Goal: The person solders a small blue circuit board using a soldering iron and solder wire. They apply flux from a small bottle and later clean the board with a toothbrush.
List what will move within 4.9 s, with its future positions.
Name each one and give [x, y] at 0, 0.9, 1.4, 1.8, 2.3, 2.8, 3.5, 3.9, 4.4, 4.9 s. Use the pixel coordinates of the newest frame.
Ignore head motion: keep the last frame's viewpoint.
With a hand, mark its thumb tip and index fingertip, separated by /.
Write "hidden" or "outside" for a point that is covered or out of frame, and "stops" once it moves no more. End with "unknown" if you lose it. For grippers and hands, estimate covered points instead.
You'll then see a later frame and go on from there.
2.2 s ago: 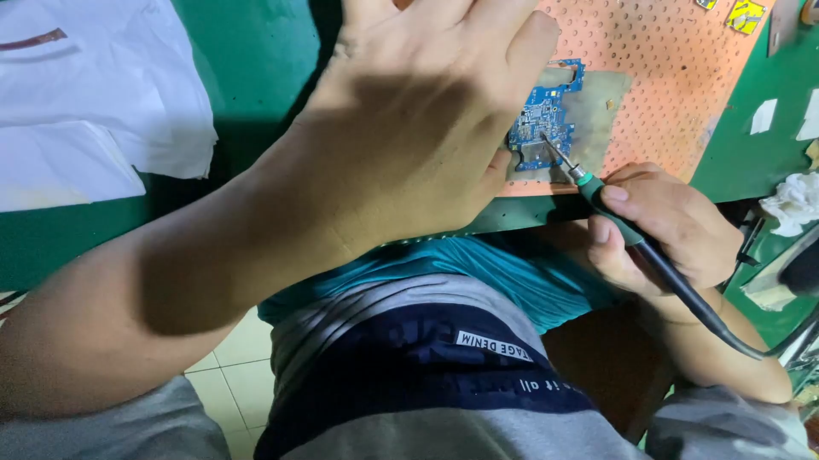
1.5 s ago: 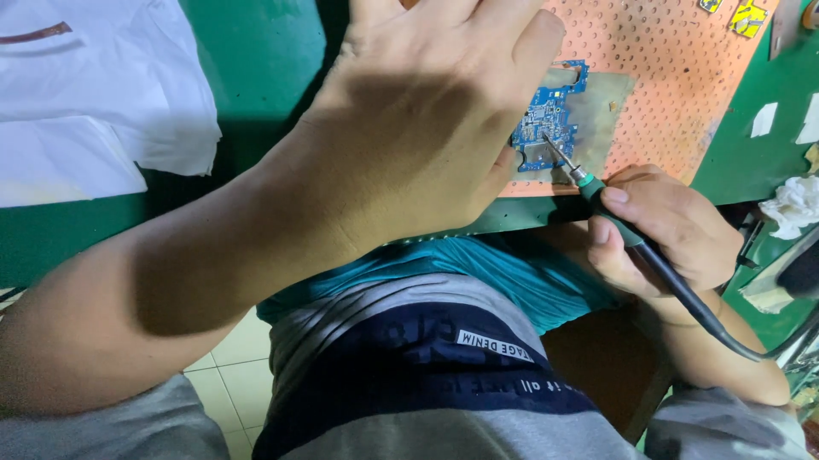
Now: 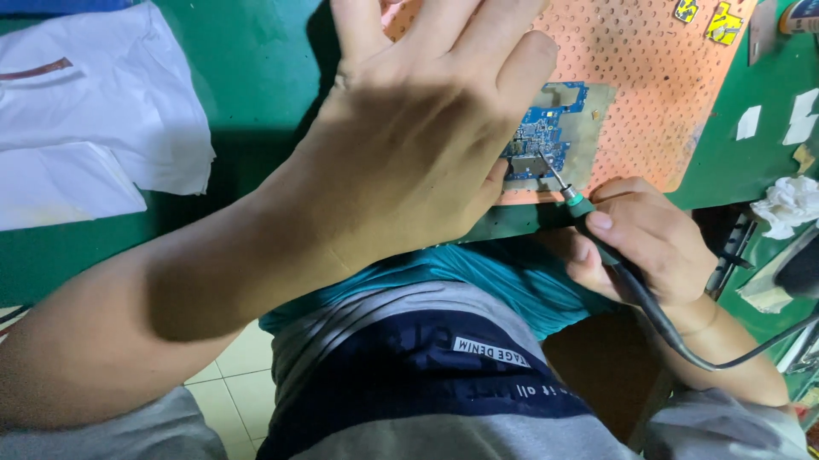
small blue circuit board: [540, 133] [534, 130] [534, 130] [534, 130] [528, 146] [551, 127] [536, 127] stops
green-handled soldering iron: [599, 235] [587, 231] [588, 230] [588, 230] [629, 231] [619, 231] [598, 225] stops
left hand: [470, 108]/[492, 80] [480, 129]/[487, 75] [491, 136]/[484, 82] [478, 133]/[485, 85] [537, 176]/[470, 91] [471, 115]/[494, 88] [466, 125]/[476, 89] [468, 133]/[475, 94] stops
right hand: [577, 242]/[593, 217] [568, 234]/[585, 212] [568, 236]/[585, 211] [568, 236]/[586, 211] [611, 242]/[627, 213] [595, 238]/[613, 210] [581, 234]/[596, 204] [575, 231]/[593, 203] stops

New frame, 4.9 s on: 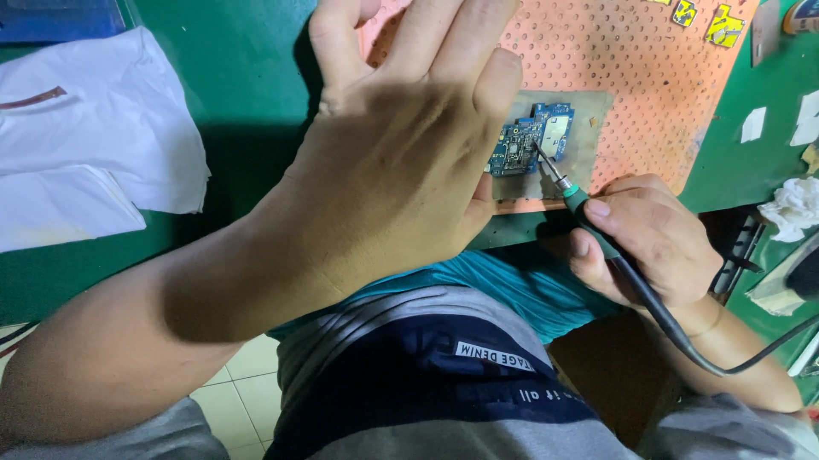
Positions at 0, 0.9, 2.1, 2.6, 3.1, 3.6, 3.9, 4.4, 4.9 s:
small blue circuit board: [525, 141] [529, 168] [526, 166] [526, 166] [534, 162] [533, 164] [540, 149] stops
green-handled soldering iron: [596, 229] [641, 236] [649, 204] [650, 203] [653, 224] [640, 227] [628, 222] [614, 224] [613, 223]
left hand: [464, 150]/[465, 114] [467, 191]/[520, 130] [505, 177]/[536, 104] [495, 192]/[543, 104] [510, 175]/[551, 88] [510, 193]/[520, 98] [530, 202]/[518, 81] [519, 192]/[504, 78] [522, 193]/[505, 78]
right hand: [576, 237]/[593, 209] [613, 234]/[621, 210] [624, 202]/[627, 176] [628, 200]/[629, 172] [640, 232]/[646, 196] [619, 235]/[635, 199] [608, 230]/[626, 194] [594, 232]/[611, 198] [594, 232]/[611, 197]

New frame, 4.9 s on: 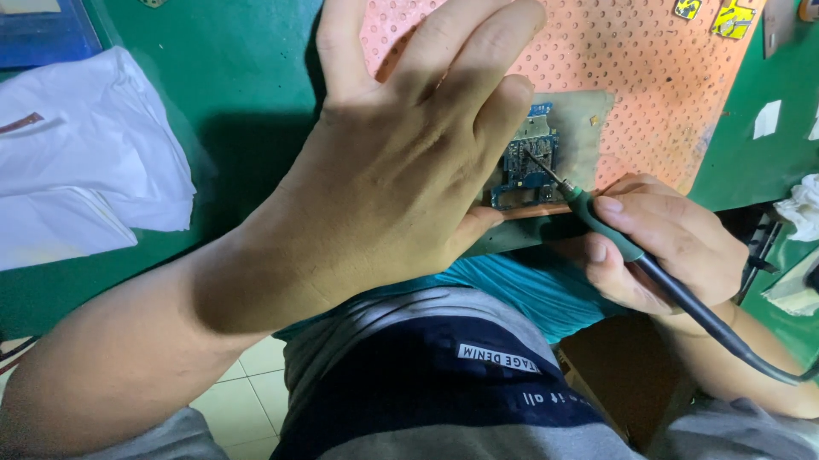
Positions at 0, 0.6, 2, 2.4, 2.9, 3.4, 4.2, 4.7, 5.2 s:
green-handled soldering iron: [609, 233] [609, 232] [610, 230] [609, 230] [615, 230] [612, 232] [681, 228] [656, 227] [631, 225]
left hand: [513, 204]/[487, 91] [512, 204]/[491, 84] [515, 203]/[489, 92] [518, 202]/[486, 99] [523, 211]/[491, 84] [510, 204]/[489, 98] [548, 208]/[515, 77] [509, 187]/[579, 63] [512, 180]/[606, 39]
right hand: [590, 241]/[607, 206] [589, 241]/[606, 205] [589, 242]/[607, 204] [591, 240]/[605, 204] [594, 238]/[611, 204] [591, 243]/[609, 205] [666, 238]/[686, 212] [636, 236]/[646, 197] [611, 230]/[625, 198]

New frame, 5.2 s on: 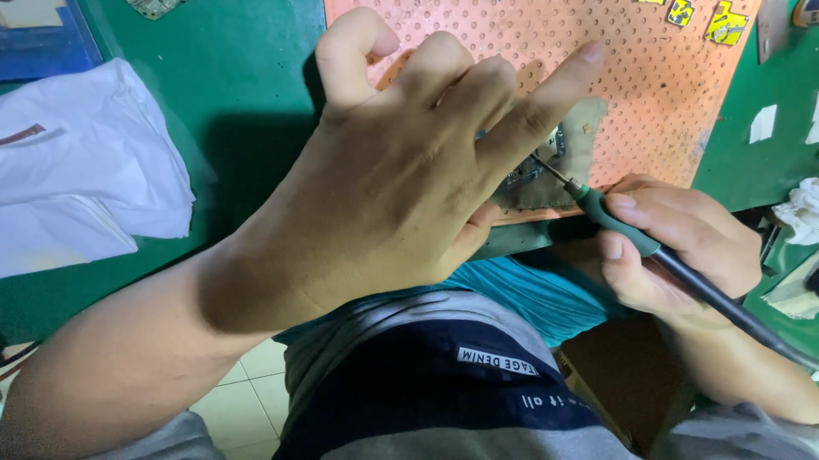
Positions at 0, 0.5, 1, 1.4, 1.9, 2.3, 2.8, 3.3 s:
green-handled soldering iron: [624, 230] [619, 227] [621, 226] [649, 229] [629, 232] [625, 232] [626, 232] [663, 233]
left hand: [505, 187]/[591, 52] [524, 186]/[591, 55] [544, 195]/[592, 58] [583, 214]/[596, 55] [571, 225]/[612, 37] [570, 222]/[611, 34] [603, 239]/[612, 37] [599, 216]/[618, 38]
right hand: [605, 235]/[618, 204] [599, 234]/[616, 200] [604, 233]/[618, 198] [631, 232]/[642, 199] [607, 237]/[615, 202] [603, 238]/[611, 202] [603, 235]/[611, 203] [646, 233]/[649, 205]

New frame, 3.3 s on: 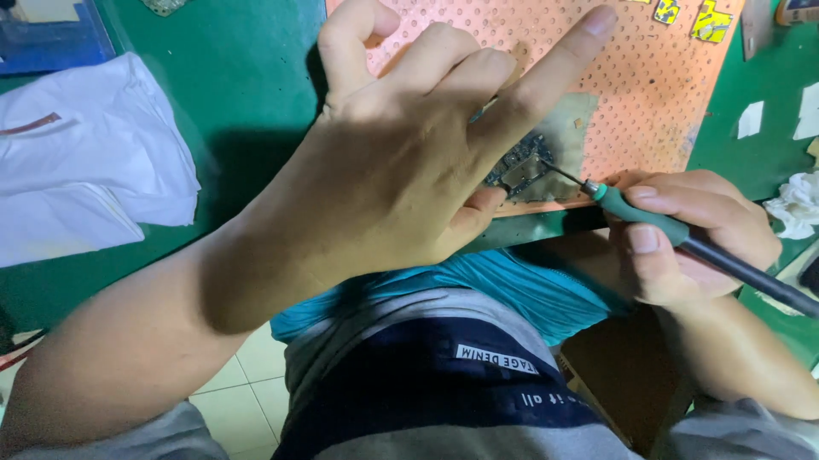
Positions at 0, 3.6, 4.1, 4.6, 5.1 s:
small blue circuit board: [518, 161] [504, 145] stops
green-handled soldering iron: [653, 222] hidden hidden [736, 205] [743, 255]
small flux bottle with white cap: hidden hidden hidden [545, 273] [432, 236]
left hand: [588, 202]/[599, 27] outside outside/[704, 422] [602, 348]/[578, 242] [435, 277]/[390, 193]

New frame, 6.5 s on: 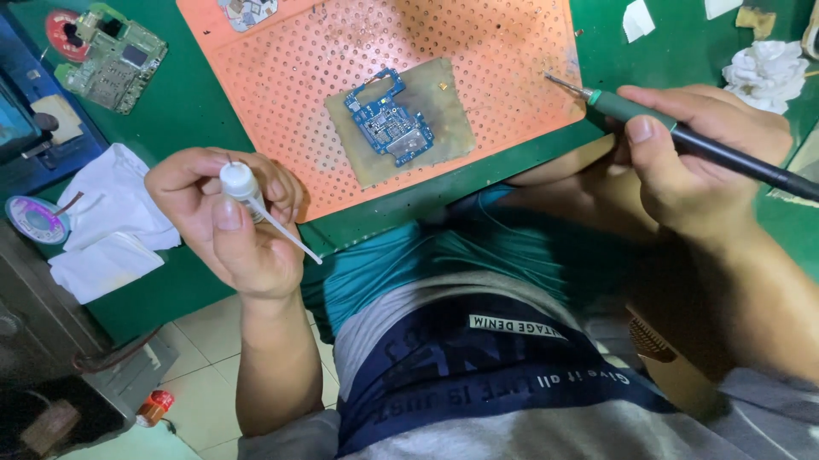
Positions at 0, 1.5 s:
green-handled soldering iron: [659, 125] [520, 147]
small flux bottle with white cap: [243, 190] [349, 161]
left hand: [233, 197]/[220, 171] [378, 164]/[349, 142]
right hand: [635, 113]/[626, 89] [492, 161]/[498, 121]

